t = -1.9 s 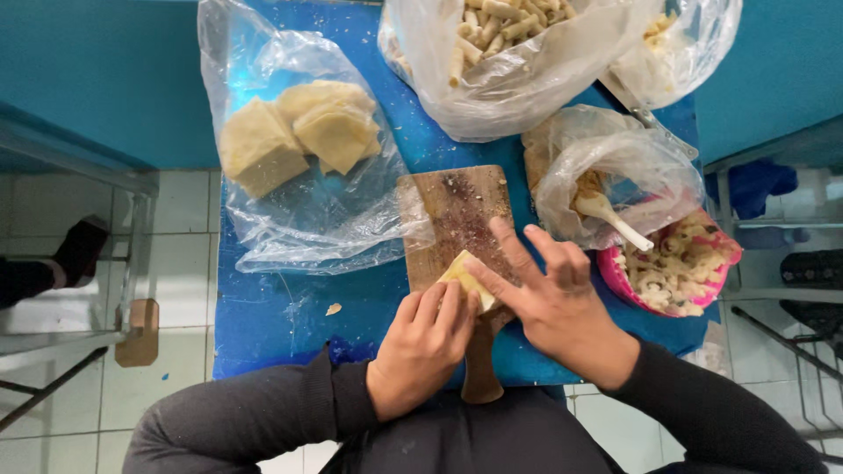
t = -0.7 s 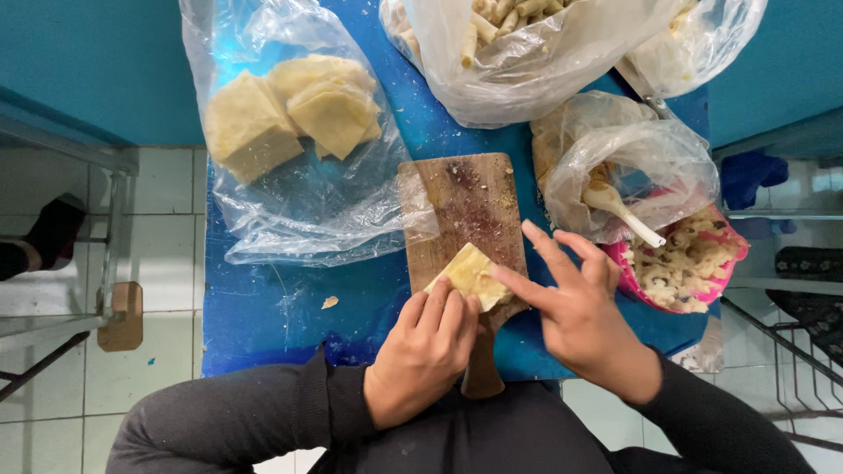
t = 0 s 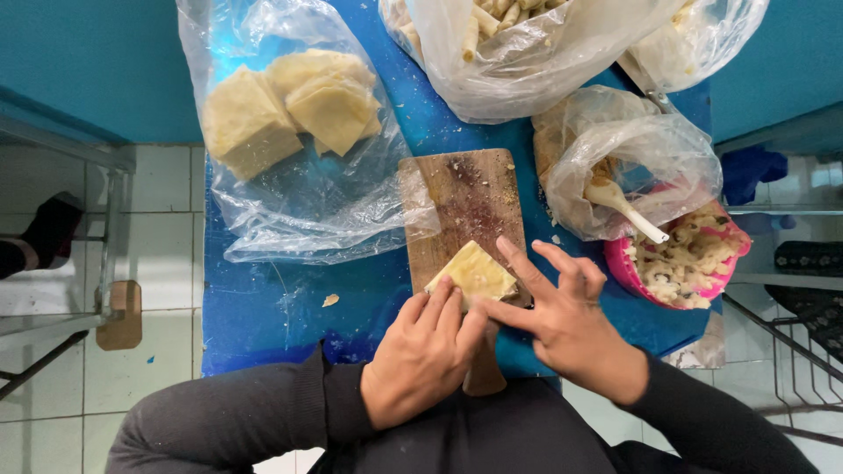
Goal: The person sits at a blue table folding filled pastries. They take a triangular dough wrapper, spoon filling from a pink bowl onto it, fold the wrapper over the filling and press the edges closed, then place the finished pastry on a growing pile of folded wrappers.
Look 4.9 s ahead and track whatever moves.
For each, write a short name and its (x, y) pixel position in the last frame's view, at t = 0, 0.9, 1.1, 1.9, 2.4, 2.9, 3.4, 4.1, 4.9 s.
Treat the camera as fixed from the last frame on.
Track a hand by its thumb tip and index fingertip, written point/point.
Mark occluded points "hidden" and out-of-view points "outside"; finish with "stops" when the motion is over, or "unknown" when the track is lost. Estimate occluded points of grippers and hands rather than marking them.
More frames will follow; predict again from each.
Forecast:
white plastic spoon: (624, 208) (624, 208) (624, 208) (620, 195) (640, 191) (553, 260) (503, 301) (625, 190) (625, 190)
left hand: (471, 333)/(471, 302) (453, 296)/(457, 280) (451, 294)/(449, 276) (453, 290)/(446, 282) (456, 290)/(453, 276) (460, 292)/(460, 266) (459, 291)/(462, 261) (464, 304)/(476, 271) (464, 304)/(483, 277)
right hand: (530, 311)/(481, 297) (563, 290)/(523, 273) (642, 259)/(646, 226) (633, 192)/(619, 187) (692, 182)/(670, 181) (601, 251)/(579, 251) (543, 338)/(524, 323) (532, 300)/(532, 282) (503, 302)/(502, 287)

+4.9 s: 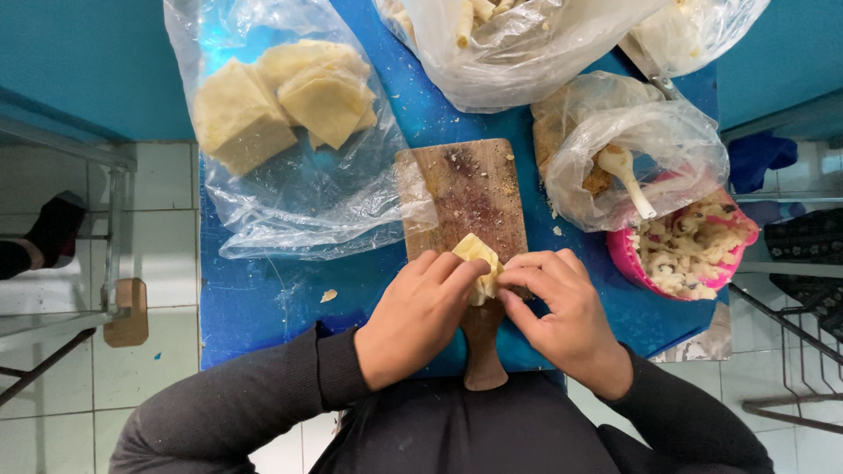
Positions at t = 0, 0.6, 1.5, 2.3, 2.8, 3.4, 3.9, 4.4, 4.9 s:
yellow dough wrapper: (478, 265) (479, 264) (479, 263) (474, 258) (474, 254) (474, 252) (474, 251) (472, 246) (471, 236)
left hand: (464, 297)/(483, 269) (461, 299)/(477, 281) (459, 297)/(471, 283) (459, 285)/(468, 275) (464, 274)/(460, 266) (453, 283)/(466, 269) (452, 283)/(467, 268) (455, 279)/(467, 255) (444, 259)/(461, 212)
right hand: (504, 295)/(503, 279) (511, 295)/(498, 278) (493, 303)/(488, 282) (495, 286)/(483, 270) (488, 275)/(487, 266) (490, 277)/(486, 267) (491, 276)/(485, 264) (489, 268)/(481, 251) (498, 258)/(481, 226)

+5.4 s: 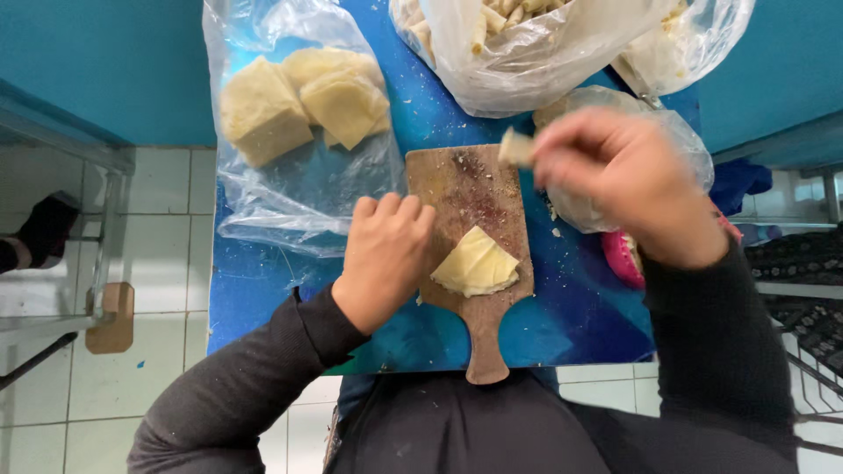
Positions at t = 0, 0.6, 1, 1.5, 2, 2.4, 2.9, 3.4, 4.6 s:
left hand: (420, 237)/(420, 232) (432, 233)/(422, 226) (459, 263)/(444, 251) (456, 268)/(441, 260) (457, 272)/(445, 256) (458, 300)/(465, 289) (450, 307)/(459, 303) (451, 310)/(460, 307) (458, 281)/(440, 263)
right hand: (546, 161)/(532, 154) (689, 237)/(655, 231) (672, 278)/(636, 261) (626, 288)/(610, 261) (520, 265)/(474, 229) (548, 270)/(497, 234) (522, 261)/(481, 228) (517, 273)/(472, 237) (618, 243)/(627, 203)

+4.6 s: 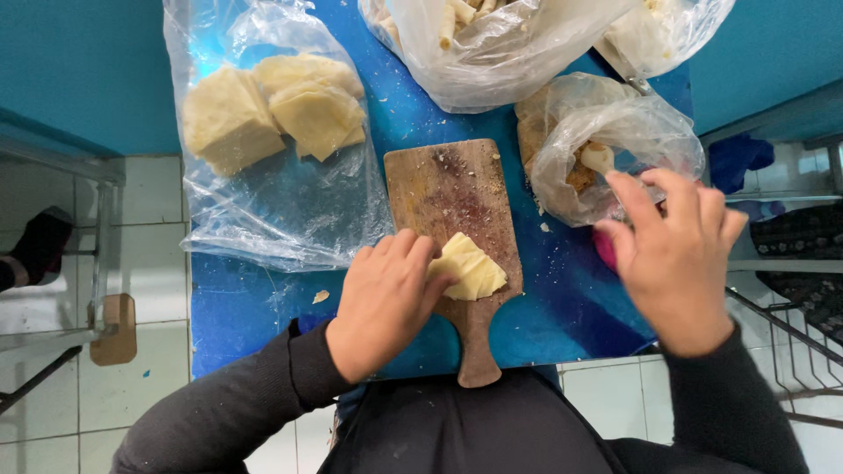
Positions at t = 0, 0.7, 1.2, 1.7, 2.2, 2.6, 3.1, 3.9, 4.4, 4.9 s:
white plastic spoon: (603, 166) (607, 158) (635, 171) (522, 265) (517, 277) (599, 169) (610, 180) stops
left hand: (450, 279)/(430, 262) (442, 277)/(431, 268) (447, 276)/(441, 270) (444, 274)/(441, 254) (452, 276)/(450, 251) (465, 284)/(468, 259) (461, 290)/(474, 267) (463, 308)/(460, 284) (459, 282)/(457, 270) (447, 292)/(454, 280)
right hand: (610, 233)/(618, 191) (628, 150)/(615, 147) (704, 164)/(685, 161) (567, 268)/(555, 261) (575, 328)/(552, 316) (625, 218)/(620, 185) (500, 292)/(508, 285) (482, 288)/(480, 277) (481, 277)/(489, 269) (477, 282)/(472, 272)

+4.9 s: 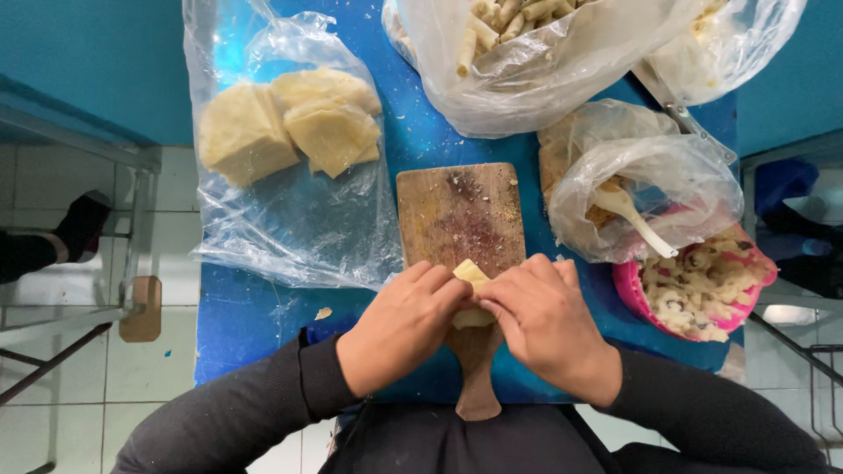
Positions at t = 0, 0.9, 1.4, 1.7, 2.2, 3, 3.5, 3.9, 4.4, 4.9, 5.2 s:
yellow dough wrapper: (470, 279) (470, 276) (469, 271) (470, 269) (469, 252) (463, 275) (492, 181) hidden hidden hidden hidden
large plastic bag of rolled pastries: (524, 54) (524, 54) (524, 54) (524, 54) (524, 54) (524, 54) (524, 54) (524, 54) (530, 1) (523, 34) (523, 34)
left hand: (454, 314)/(462, 302) (448, 311)/(463, 291) (448, 304)/(460, 283) (447, 304)/(463, 273) (455, 281)/(464, 233) (454, 279)/(452, 264) (460, 196)/(465, 180) (453, 29)/outside (426, 39)/(398, 18) (437, 238)/(397, 165) (443, 307)/(426, 262)
right hand: (486, 306)/(481, 296) (487, 298)/(479, 283) (489, 293)/(479, 273) (488, 286)/(477, 268) (492, 275)/(473, 244) (477, 290)/(467, 269) (510, 296)/(543, 242) (509, 311)/(521, 277) (510, 308)/(515, 282) (614, 296)/(654, 266) (596, 301)/(614, 284)

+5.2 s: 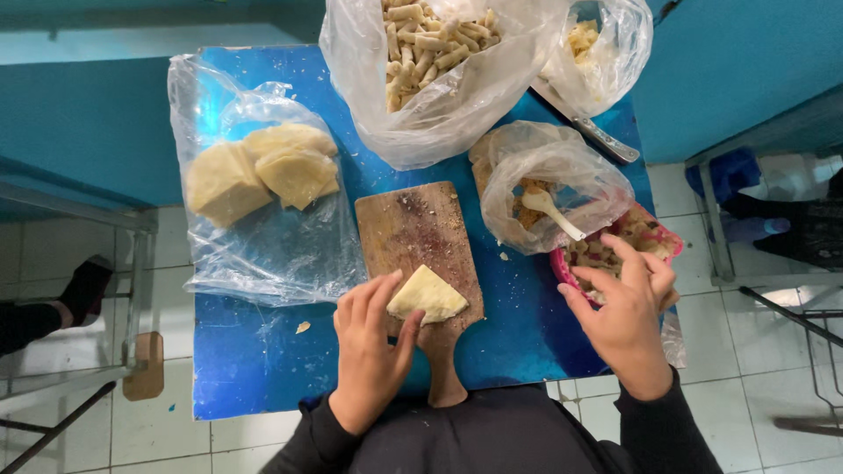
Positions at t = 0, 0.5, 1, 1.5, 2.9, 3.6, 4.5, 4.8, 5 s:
pink bowl of paste: (614, 258) (614, 258) (614, 258) (616, 259) (590, 253) stops
left hand: (418, 313)/(395, 273) (421, 317)/(412, 290) (420, 315)/(411, 290) (420, 317)/(411, 292) (421, 314)/(412, 291) (419, 310)/(415, 298) (414, 306)/(406, 288) stops
right hand: (560, 293)/(574, 276) (565, 303)/(584, 292) (591, 324)/(612, 277) (656, 308)/(683, 216) (603, 315)/(602, 303) (490, 301)/(435, 273) (494, 315)/(446, 300) (492, 296)/(443, 266) (527, 281)/(498, 268)

